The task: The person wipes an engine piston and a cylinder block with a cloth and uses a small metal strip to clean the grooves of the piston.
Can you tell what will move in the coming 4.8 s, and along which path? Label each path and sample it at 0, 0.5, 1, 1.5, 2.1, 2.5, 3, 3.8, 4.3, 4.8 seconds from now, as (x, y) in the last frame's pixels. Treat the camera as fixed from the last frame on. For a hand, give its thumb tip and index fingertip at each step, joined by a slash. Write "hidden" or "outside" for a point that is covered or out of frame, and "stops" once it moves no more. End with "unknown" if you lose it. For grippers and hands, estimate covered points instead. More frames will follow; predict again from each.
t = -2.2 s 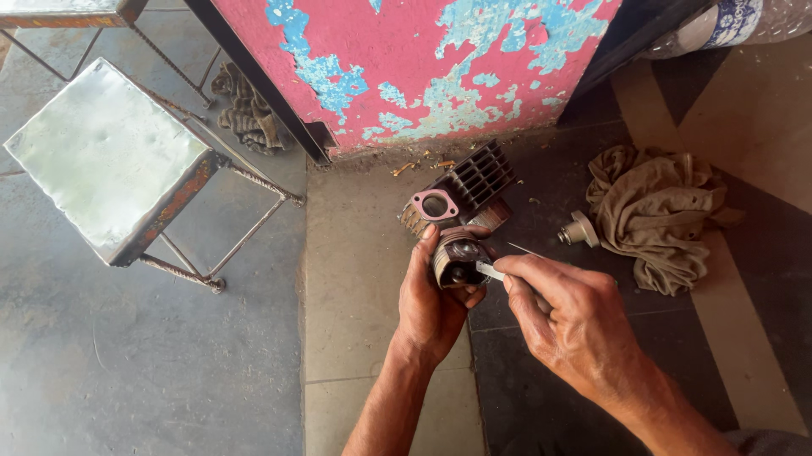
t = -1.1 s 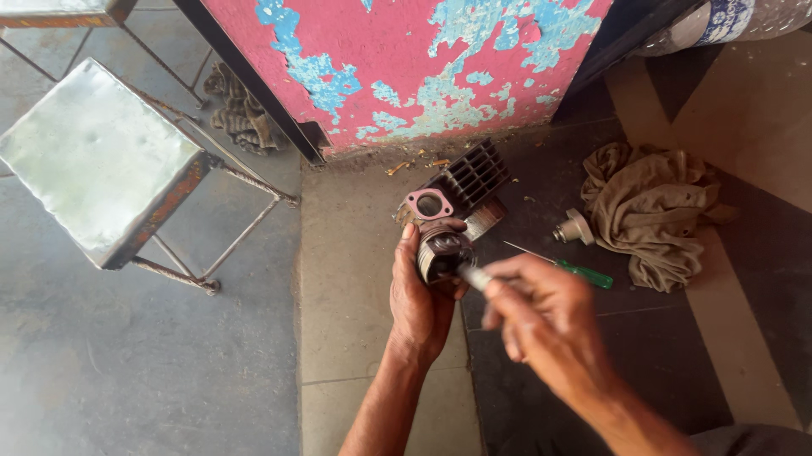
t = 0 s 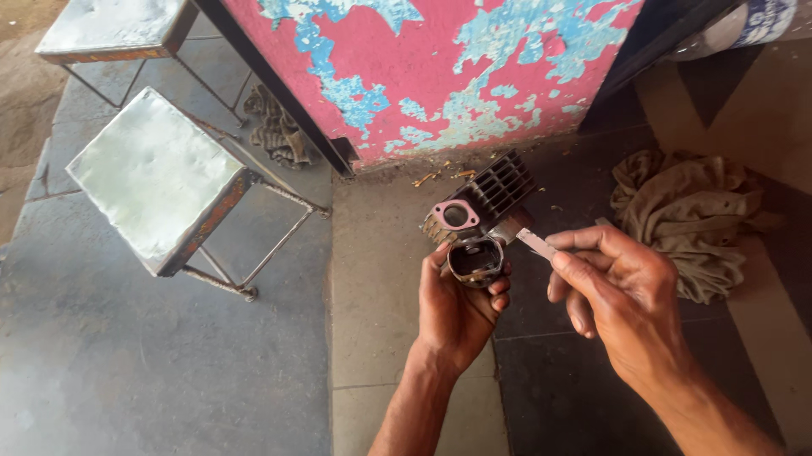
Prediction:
metal engine piston: (476, 261) (488, 263) (497, 281) (501, 284) (494, 286) (493, 284) (473, 280) stops
small flat metal strip: (537, 244) (538, 242) (518, 258) (523, 276) (516, 260) (519, 292) (530, 249) (528, 255) (517, 271) (524, 261)
left hand: (445, 243)/(494, 245) (450, 237)/(500, 267) (477, 239)/(523, 285) (479, 250)/(512, 276) (479, 246)/(513, 280) (476, 247)/(500, 277) (461, 235)/(519, 282) (460, 237)/(511, 276) (460, 238)/(503, 274) (457, 240)/(500, 272)
right hand: (560, 257)/(550, 250) (562, 252)/(545, 234) (548, 262)/(531, 249) (553, 276)/(532, 269) (546, 262)/(527, 253) (539, 287)/(522, 285) (568, 256)/(548, 244) (563, 262)/(541, 244) (549, 272)/(526, 256) (559, 263)/(534, 252)

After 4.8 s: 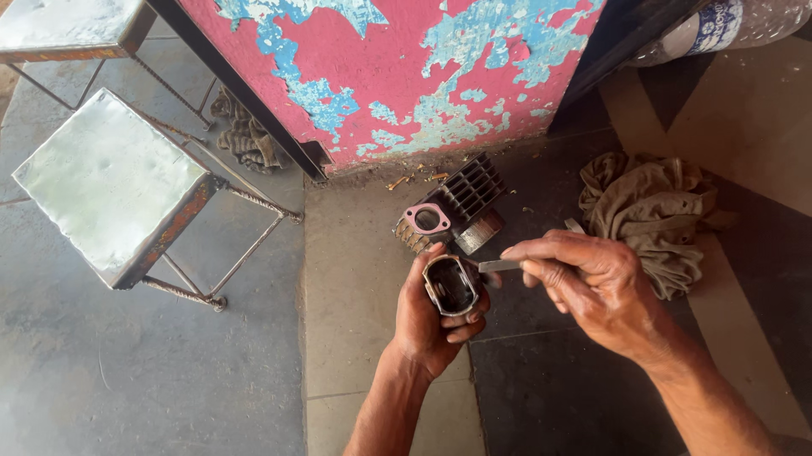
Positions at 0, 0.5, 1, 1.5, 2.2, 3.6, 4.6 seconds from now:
metal engine piston: (452, 285) (465, 285) (465, 277) (457, 275) (461, 274) (468, 300) (456, 295)
small flat metal strip: (499, 266) (516, 247) (504, 260) (492, 269) (492, 262) (503, 276) (486, 290)
left hand: (432, 246)/(476, 277) (432, 240)/(489, 262) (434, 258)/(484, 231) (426, 252)/(471, 236) (432, 251)/(473, 235) (458, 263)/(474, 284) (480, 315)/(446, 273)
right hand: (533, 267)/(508, 257) (547, 251)/(527, 237) (534, 265)/(515, 251) (523, 276)/(503, 258) (519, 271)/(506, 251) (516, 274)/(501, 271) (485, 293)/(480, 279)

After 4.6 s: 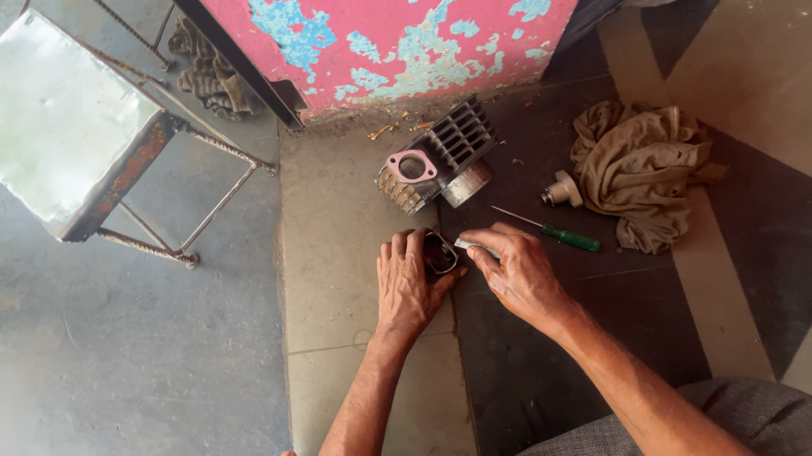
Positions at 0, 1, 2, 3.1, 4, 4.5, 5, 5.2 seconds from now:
small flat metal strip: (469, 246) (456, 252) stops

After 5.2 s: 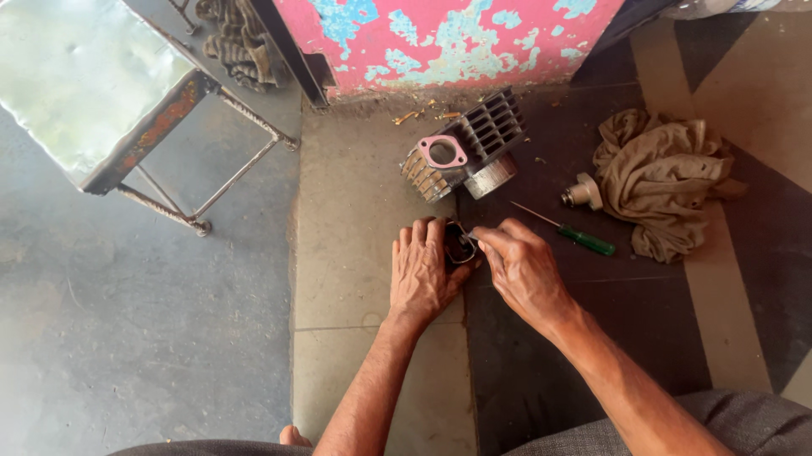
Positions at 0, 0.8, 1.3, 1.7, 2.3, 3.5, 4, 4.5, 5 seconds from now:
metal engine piston: (459, 243) (458, 241) (455, 239) (442, 226) (441, 226) (443, 223) stops
small flat metal strip: (469, 239) (473, 235) (482, 233) (476, 221) (472, 222) (472, 222) (474, 225) (473, 230) (482, 225)
left hand: (473, 264)/(449, 220) (473, 263)/(445, 215) (476, 261)/(445, 211) (465, 244)/(441, 203) (468, 244)/(441, 203) (468, 240)/(442, 203) (467, 239)/(444, 207) (467, 238)/(442, 206) (470, 246)/(442, 206)
right hand: (482, 241)/(474, 225) (478, 231)/(472, 219) (488, 235)/(481, 223) (482, 226)/(474, 217) (481, 223)/(471, 212) (486, 223)/(478, 213) (485, 226)/(479, 218) (484, 228)/(476, 218) (490, 225)/(484, 217)

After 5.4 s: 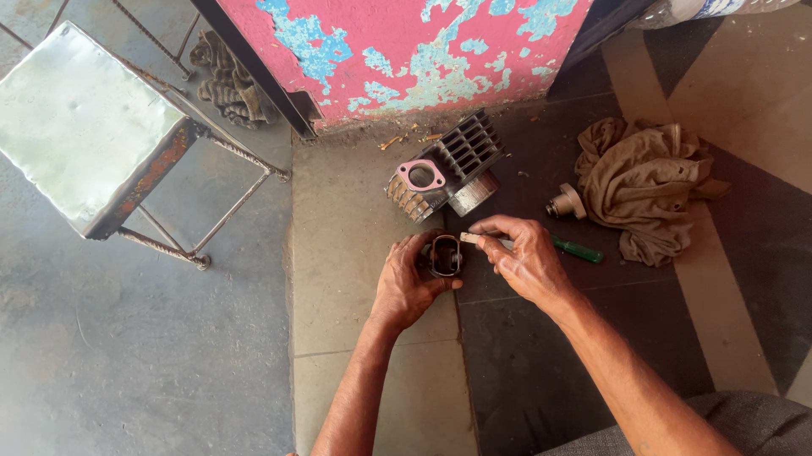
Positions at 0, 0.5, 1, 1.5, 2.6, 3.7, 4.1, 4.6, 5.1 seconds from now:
metal engine piston: (441, 256) (445, 256) (446, 258) (450, 259) (456, 251) (460, 250) (466, 249) stops
small flat metal strip: (471, 238) (462, 253) (458, 261) (467, 254) (507, 233) (491, 256) (481, 239) (466, 245) (467, 260)
left hand: (459, 288)/(439, 233) (463, 289)/(442, 235) (464, 289)/(442, 235) (467, 288)/(445, 233) (468, 283)/(449, 229) (472, 281)/(450, 228) (480, 282)/(456, 228) stops
right hand: (477, 240)/(470, 234) (474, 254)/(465, 246) (466, 265)/(456, 259) (477, 251)/(472, 247) (512, 243)/(506, 232) (498, 261)/(495, 249) (489, 245)/(485, 231) (475, 249)/(475, 238) (474, 257)/(471, 248)

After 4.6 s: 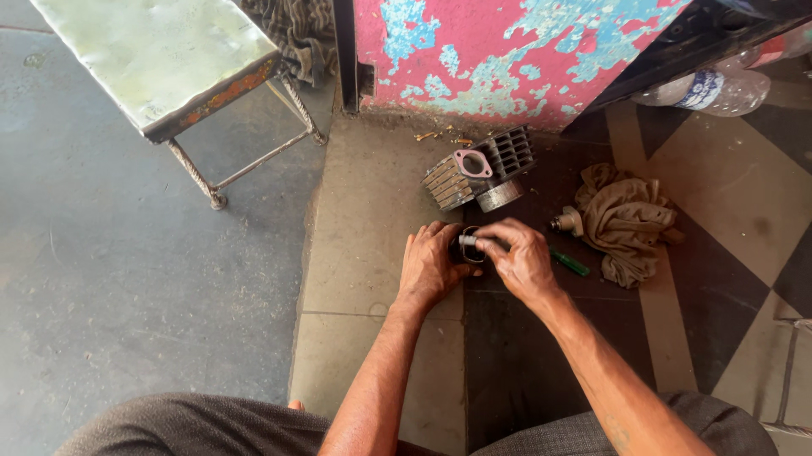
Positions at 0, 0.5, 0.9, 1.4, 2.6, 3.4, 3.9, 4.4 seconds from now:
small flat metal strip: (469, 241) (467, 254) (472, 244) (477, 242) (482, 239) (498, 250) (489, 246) (480, 244)
right hand: (477, 245)/(477, 236) (474, 252)/(471, 245) (478, 248)/(477, 242) (482, 243)/(482, 235) (487, 238)/(487, 236) (505, 254)/(496, 246) (488, 253)/(484, 241) (488, 249)/(484, 237)

